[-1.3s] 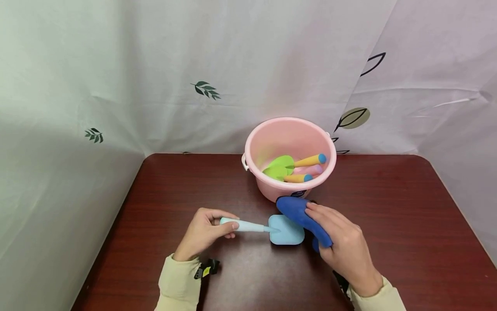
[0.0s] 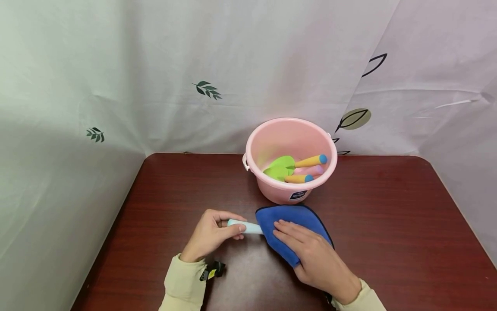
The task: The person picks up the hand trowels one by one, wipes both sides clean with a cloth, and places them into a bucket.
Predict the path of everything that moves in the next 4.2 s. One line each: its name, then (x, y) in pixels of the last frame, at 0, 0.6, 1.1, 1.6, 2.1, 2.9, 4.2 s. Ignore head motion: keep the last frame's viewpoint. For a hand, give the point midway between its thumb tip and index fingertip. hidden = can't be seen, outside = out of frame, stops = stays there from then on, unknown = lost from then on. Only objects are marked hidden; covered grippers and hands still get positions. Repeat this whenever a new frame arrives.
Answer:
light blue plastic hand trowel: (260, 230) (263, 229) (263, 227) (258, 224) (255, 224) (261, 217) (268, 220)
blue cleaning cloth with black trim: (293, 226) (296, 225) (300, 224) (300, 220) (312, 218) (313, 216) (295, 222)
left hand: (243, 228) (239, 225) (235, 224) (228, 222) (225, 221) (232, 224) (244, 220)
right hand: (283, 247) (289, 244) (296, 240) (305, 234) (319, 223) (319, 218) (297, 228)

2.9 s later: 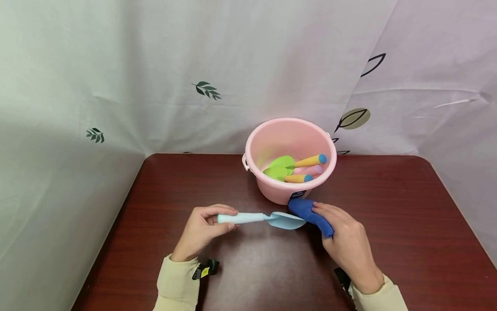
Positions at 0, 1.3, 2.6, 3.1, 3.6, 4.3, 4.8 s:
blue cleaning cloth with black trim: (312, 216) (294, 221) (290, 225) (295, 220) (300, 218) (314, 216) (310, 216)
left hand: (231, 224) (244, 220) (239, 222) (235, 221) (231, 220) (229, 219) (237, 223)
right hand: (319, 218) (296, 228) (294, 238) (298, 234) (305, 230) (321, 219) (317, 218)

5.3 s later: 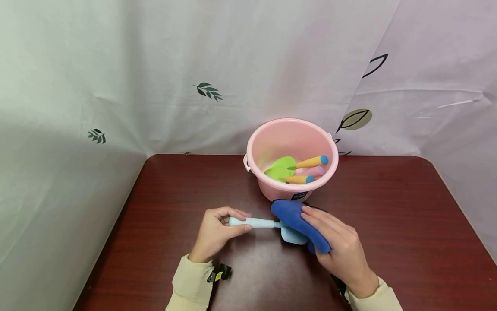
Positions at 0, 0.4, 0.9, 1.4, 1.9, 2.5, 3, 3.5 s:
light blue plastic hand trowel: (270, 224) (270, 223) (266, 223) (269, 224) (267, 221) (260, 219) (249, 216) (240, 214)
left hand: (245, 227) (247, 227) (246, 227) (244, 227) (239, 226) (230, 223) (219, 220) (207, 218)
right hand: (306, 227) (296, 234) (296, 241) (296, 239) (300, 234) (303, 232) (307, 232) (309, 231)

